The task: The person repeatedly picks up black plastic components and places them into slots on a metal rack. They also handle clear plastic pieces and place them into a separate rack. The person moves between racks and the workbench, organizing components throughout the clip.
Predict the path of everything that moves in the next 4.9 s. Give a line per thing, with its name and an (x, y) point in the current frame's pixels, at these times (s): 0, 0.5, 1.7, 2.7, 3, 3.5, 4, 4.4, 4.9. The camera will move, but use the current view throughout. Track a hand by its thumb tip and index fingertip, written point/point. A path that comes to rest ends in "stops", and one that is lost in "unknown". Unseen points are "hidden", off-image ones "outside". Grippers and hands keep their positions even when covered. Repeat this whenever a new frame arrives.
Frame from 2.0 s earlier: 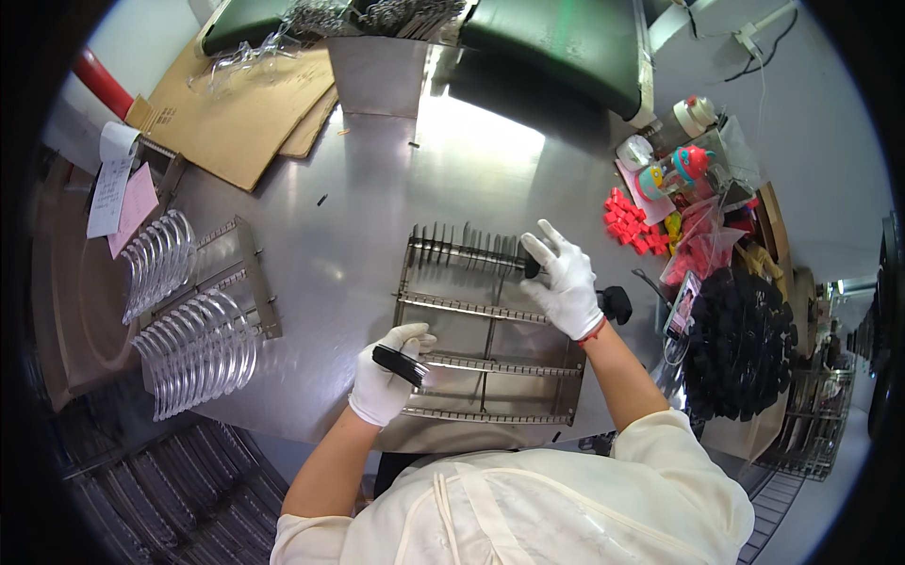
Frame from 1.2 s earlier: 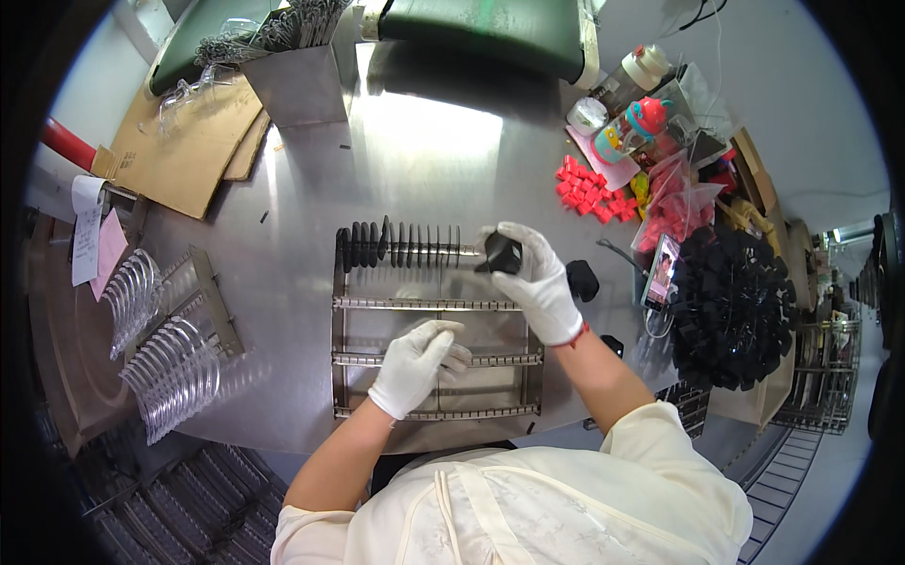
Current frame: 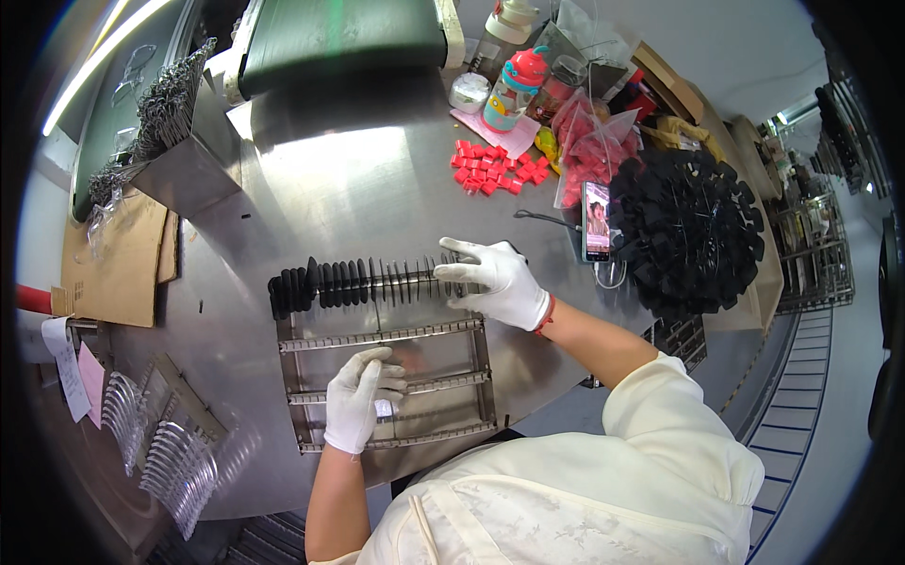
metal rack with black lenses: (383, 353) (383, 353) (390, 360) (426, 390) (426, 393) (424, 395) (422, 397) (411, 395) (409, 394)
thin metal rod: hidden hidden (160, 325) (264, 311) (257, 306) (262, 315) (262, 318) (301, 323) (286, 317)
right hand: (459, 302)/(443, 275) (463, 281)/(455, 232) (415, 461)/(445, 447) (458, 481)/(492, 469) (463, 479)/(498, 463) (463, 478)/(501, 461) (470, 479)/(508, 459) (454, 479)/(492, 459) (442, 473)/(477, 452)

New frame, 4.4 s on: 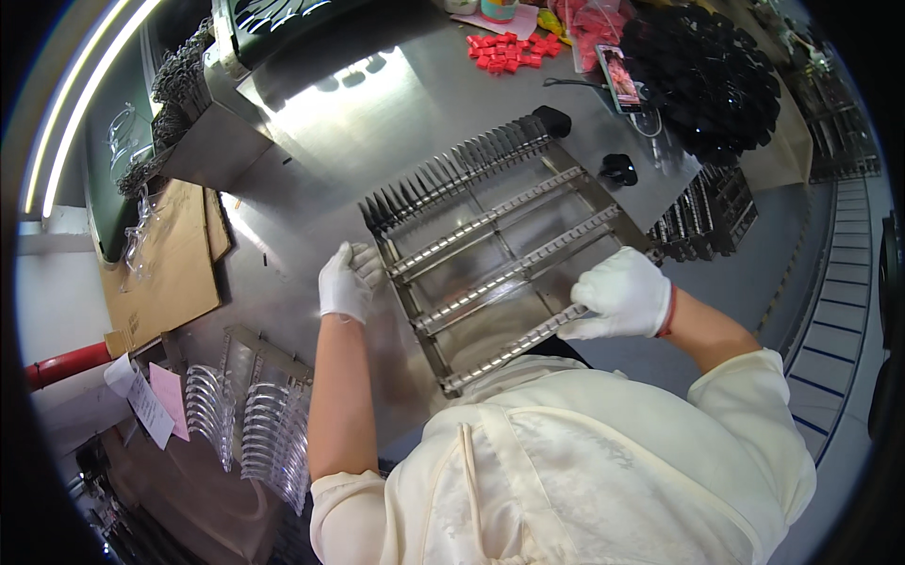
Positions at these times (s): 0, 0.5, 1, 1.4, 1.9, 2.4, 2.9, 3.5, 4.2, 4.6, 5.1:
metal rack with black lenses: (505, 249) (501, 249) (502, 237) (471, 233) (464, 238) (430, 282) (397, 245) stops
clear plastic visor molding: hidden hidden hidden hidden hidden (142, 214) (142, 214) (147, 210) (135, 306) (169, 449) (167, 436)
left hand: (344, 241)/(364, 243) (317, 244)/(332, 243) (300, 252)/(320, 248) (315, 223)/(334, 230) (358, 226)/(347, 219) (342, 279)/(324, 248) (231, 390)/(209, 360) (203, 394)/(179, 374) (195, 436)/(193, 423) (190, 428)/(200, 427) (191, 439)/(196, 437)
right hand: (565, 335)/(596, 306) (551, 334)/(579, 305) (551, 333)/(575, 305) (513, 317)/(531, 299) (515, 128)/(501, 118) (352, 217)/(334, 173) (169, 212)/(162, 186) (171, 213)/(168, 179) (154, 266)/(154, 263) (218, 353)/(219, 345) (230, 338)/(250, 323)

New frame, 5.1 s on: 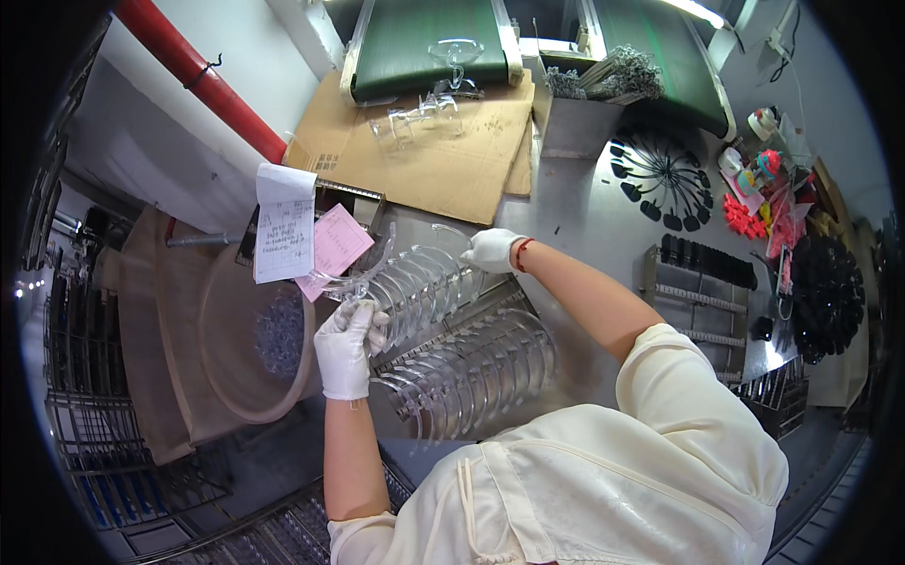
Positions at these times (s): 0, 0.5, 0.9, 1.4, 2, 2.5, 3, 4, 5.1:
clear plastic visor molding: (455, 65) (455, 65) (455, 65) (455, 65) (468, 53) (380, 247) (418, 238) hidden hidden
left hand: (367, 301)/(372, 304) (337, 277)/(362, 280) (245, 248)/(269, 232) (497, 290)/(491, 237) (409, 256)/(395, 236) (411, 257)/(423, 267) (415, 277)/(423, 280) (287, 312)/(305, 299) (292, 366)/(302, 354)
right hand: (461, 257)/(479, 261) (466, 240)/(465, 241) (470, 249)/(481, 254) (467, 134)/(474, 129) (459, 81)/(469, 74) (500, 234)/(498, 230) (469, 225)/(490, 250) (584, 70)/(577, 74) (560, 66)/(561, 60)

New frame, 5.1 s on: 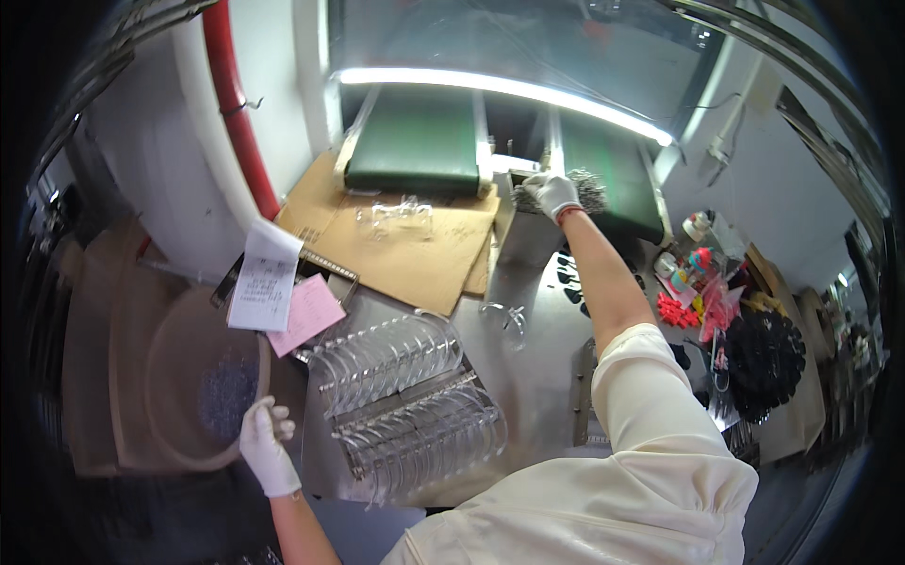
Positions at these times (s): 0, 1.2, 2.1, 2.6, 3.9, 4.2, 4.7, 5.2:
metal rack full of clear visors: (403, 400) (403, 400) (403, 400) (403, 400) (412, 414) (410, 403) (430, 404) (437, 399)
thin metal rod: hidden (264, 403) (312, 396) (331, 395) hidden hidden hidden hidden
left hand: (258, 407)/(269, 399) (244, 402)/(255, 396) (286, 398)/(300, 397) (308, 390)/(323, 396) (315, 393)/(322, 396) (320, 392)/(327, 404) (348, 382)/(351, 387) (353, 377)/(355, 386)
right hand: (524, 186)/(526, 180) (326, 370)/(308, 336) (331, 369)/(313, 334) (361, 348)/(352, 315) (399, 322)/(403, 303) (453, 323)/(459, 320) (488, 329)/(488, 329) (499, 330)/(497, 329)

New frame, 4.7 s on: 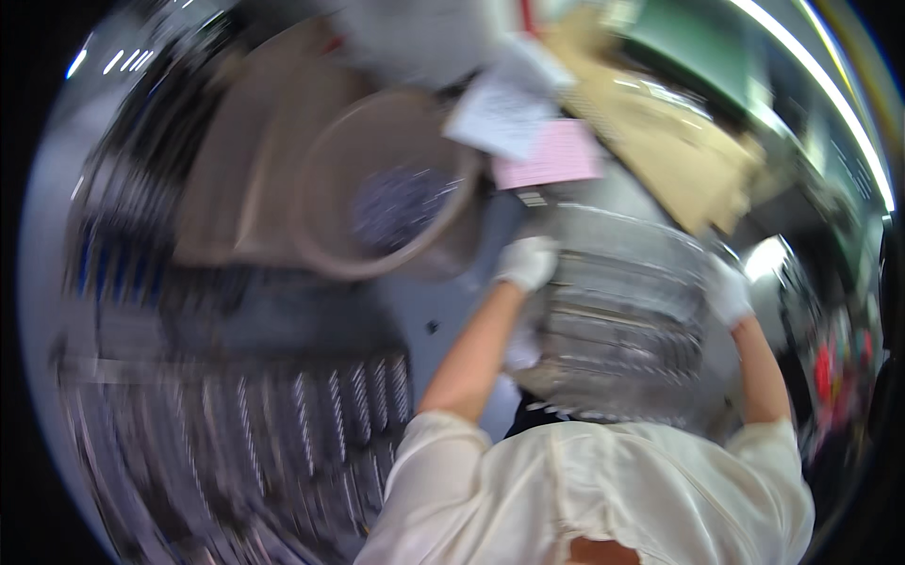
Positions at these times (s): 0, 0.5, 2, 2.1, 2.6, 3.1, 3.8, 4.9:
metal rack full of clear visors: (622, 311) (625, 311) (633, 333) (629, 330) (594, 399) outside (298, 548) hidden
left hand: (555, 246)/(551, 251) (563, 244)/(556, 252) (543, 269)/(535, 249) (545, 266)/(538, 248) (538, 377)/(555, 368) (380, 542)/(380, 542) (293, 506)/(292, 510) (568, 399)/(553, 407)
right hand: (708, 269)/(705, 268) (712, 275)/(709, 272) (700, 359)/(705, 340) (672, 406)/(680, 380) (669, 419)/(661, 414) (561, 467)/(551, 457) (499, 455)/(498, 445) (684, 154)/(681, 152)

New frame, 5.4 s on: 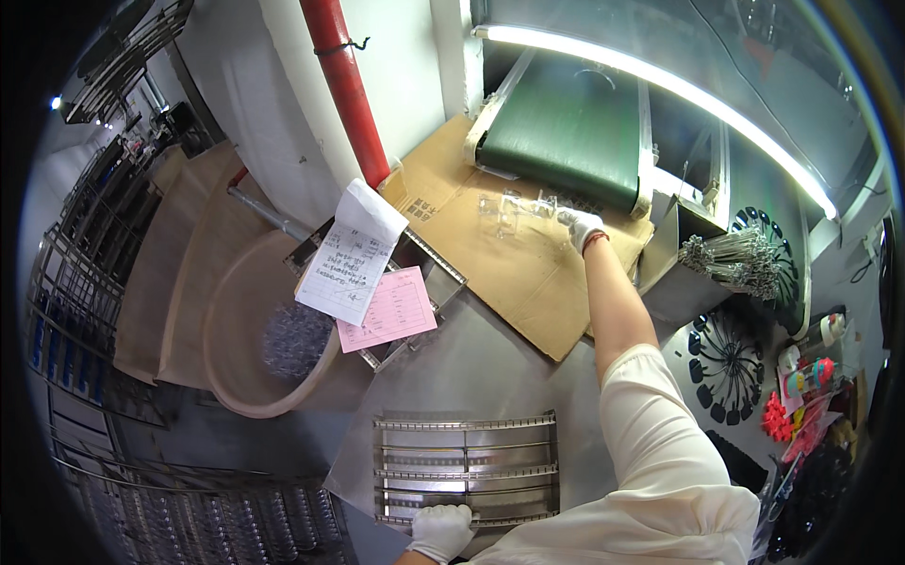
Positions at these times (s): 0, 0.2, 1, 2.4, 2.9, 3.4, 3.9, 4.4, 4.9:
clear plastic visor molding: (549, 209) (554, 176) (257, 452) (364, 410) hidden hidden hidden hidden hidden
clear plastic visor molding: (505, 209) (505, 209) (505, 209) (505, 209) (515, 214) (466, 330) (331, 396) (390, 411) hidden
left hand: (477, 520)/(459, 521) (477, 515)/(458, 497) (320, 442)/(335, 450) (330, 392)/(352, 388) (402, 379)/(422, 378) (423, 393)/(413, 360) (335, 401)/(344, 410) (364, 440)/(374, 435) (227, 322)/(257, 313)
right hand: (561, 208)/(559, 205) (581, 210)/(577, 201) (404, 442)/(416, 438) (433, 381)/(447, 393) (572, 200)/(540, 220) (512, 351)/(492, 337) (453, 410)/(457, 412) (430, 394)/(435, 397) (449, 408)/(458, 406)

